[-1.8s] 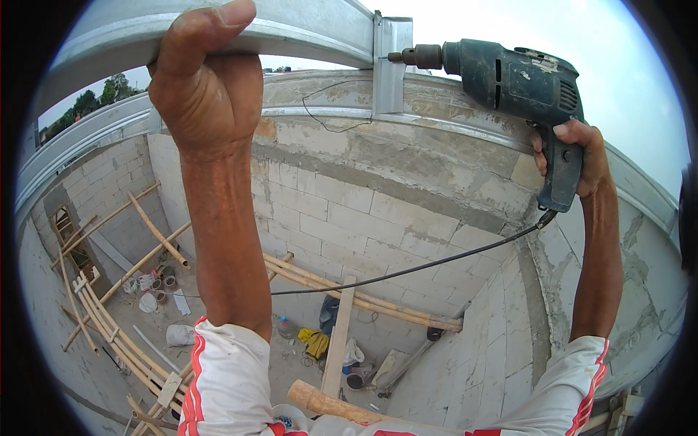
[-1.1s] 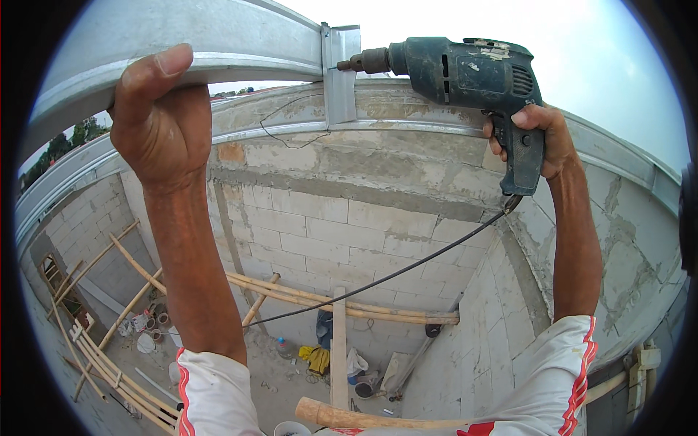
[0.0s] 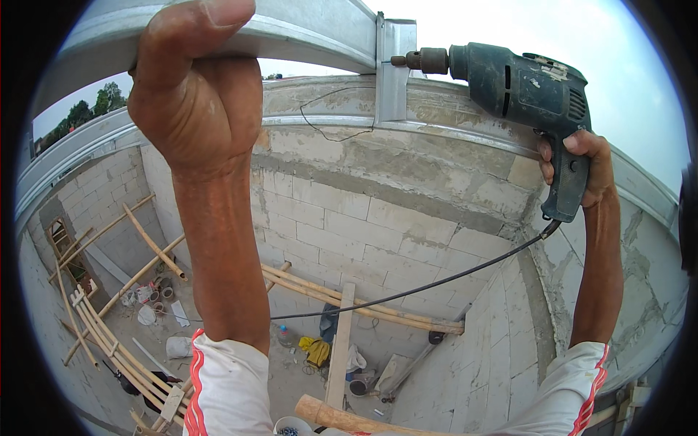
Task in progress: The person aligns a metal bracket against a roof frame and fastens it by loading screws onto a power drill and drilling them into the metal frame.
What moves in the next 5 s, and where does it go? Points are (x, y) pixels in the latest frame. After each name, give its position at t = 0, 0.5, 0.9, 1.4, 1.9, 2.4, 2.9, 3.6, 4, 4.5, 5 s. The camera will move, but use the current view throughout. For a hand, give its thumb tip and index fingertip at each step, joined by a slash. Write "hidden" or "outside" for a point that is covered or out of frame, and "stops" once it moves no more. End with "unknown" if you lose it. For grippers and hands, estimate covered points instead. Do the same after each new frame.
left hand: (167, 41)/(191, 27) (179, 32)/(198, 28) (181, 31)/(211, 18) (191, 44)/(212, 30) (511, 163)/(500, 166) (542, 140)/(531, 153) (540, 140)/(531, 154) (318, 20)/(296, 7) (317, 8)/(313, 23) (325, 16)/(301, 23) (334, 21)/(309, 24)

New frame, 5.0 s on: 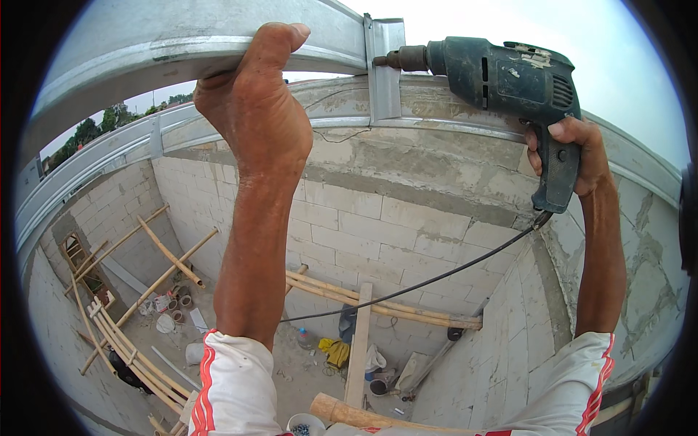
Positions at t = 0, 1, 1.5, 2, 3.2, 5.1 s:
dark teal corded power drill: (511, 81) (501, 243) (486, 297) (459, 321) (452, 321) (419, 334)
left hand: (304, 36)/(283, 42) (294, 49)/(271, 48) (285, 47)/(263, 45) (300, 39)/(292, 32) (147, 317)/(141, 289) (51, 226)/(56, 151)
right hand: (555, 129)/(528, 120) (515, 295)/(498, 267) (490, 345)/(478, 320) (468, 360)/(455, 340) (471, 348)/(454, 344) (434, 360)/(418, 353)

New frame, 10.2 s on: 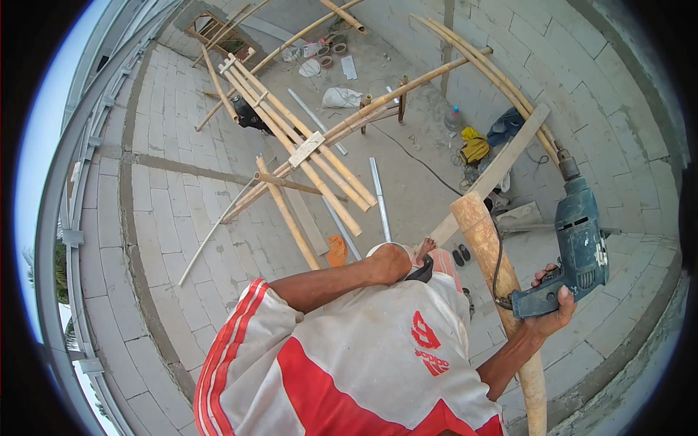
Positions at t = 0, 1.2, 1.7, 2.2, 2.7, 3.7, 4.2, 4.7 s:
dark teal corded power drill: (581, 242) (574, 236) (575, 239) (573, 235) (568, 238) (576, 243) (597, 248) (633, 208)
small self-drilling screw: hidden hidden hidden (435, 146) (527, 114) (552, 112) (574, 96) hidden
left hand: (394, 273)/(394, 269) (392, 269)/(392, 266) (393, 273)/(398, 270) (426, 139)/(432, 138) (519, 106)/(525, 111) (559, 140)/(559, 130) (614, 222)/(603, 195) (658, 122)/(662, 154)
right hand: (566, 289)/(558, 265) (561, 280)/(557, 259) (560, 285)/(557, 262) (559, 288)/(557, 258) (555, 297)/(556, 258) (553, 300)/(559, 259) (560, 307)/(573, 259) (508, 296)/(562, 207)

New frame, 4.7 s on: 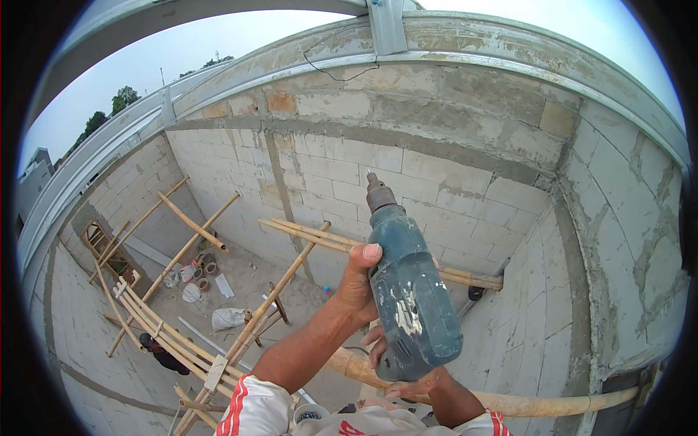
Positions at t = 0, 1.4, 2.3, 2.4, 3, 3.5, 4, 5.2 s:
dark teal corded power drill: (412, 289) (308, 133) (279, 61) (278, 57) (260, 50) (262, 43) (243, 45) (248, 51)
small self-drilling screw: (369, 170) (427, 31) (423, 9) (424, 7) (414, 8) (419, 10) (410, 16) (424, 8)
left hand: (371, 246)/(420, 233) (337, 237)/(288, 149) (268, 127)/(245, 82) (269, 121)/(248, 82) (230, 101)/(221, 83) (242, 134)/(239, 112) (189, 124)/(203, 116) (215, 145)/(239, 103)
right hand: (379, 392)/(377, 325) (264, 279)/(321, 210) (210, 224)/(284, 163) (209, 228)/(280, 166) (183, 210)/(259, 148) (183, 228)/(251, 153) (187, 238)/(234, 154) (454, 43)/(460, 41)

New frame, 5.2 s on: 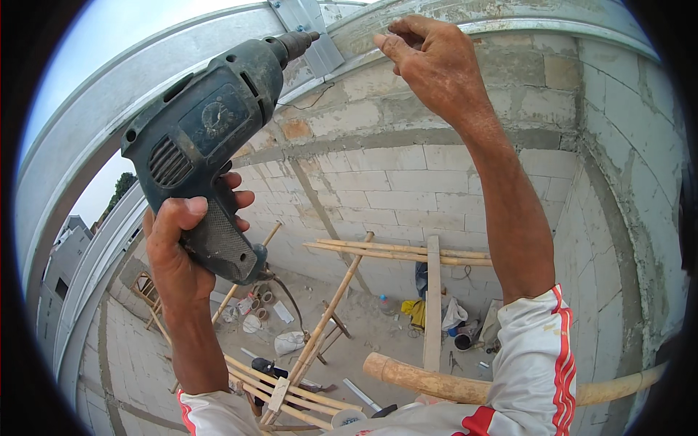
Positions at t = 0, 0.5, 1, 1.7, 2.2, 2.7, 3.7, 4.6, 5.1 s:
dark teal corded power drill: (203, 129) (204, 126) (211, 121) (209, 104) (206, 113) (204, 114) (205, 115) (201, 105) (198, 105)
left hand: (195, 201)/(214, 163) (192, 198)/(212, 163) (204, 191)/(216, 163) (201, 171)/(215, 147) (197, 181)/(219, 154) (193, 181)/(222, 156) (196, 184)/(226, 158) (182, 171)/(219, 164) (178, 173)/(217, 171)
right hand: (377, 45)/(391, 38) (385, 20)/(394, 21) outside (482, 0)/outside (503, 1)/outside outside outside outside outside

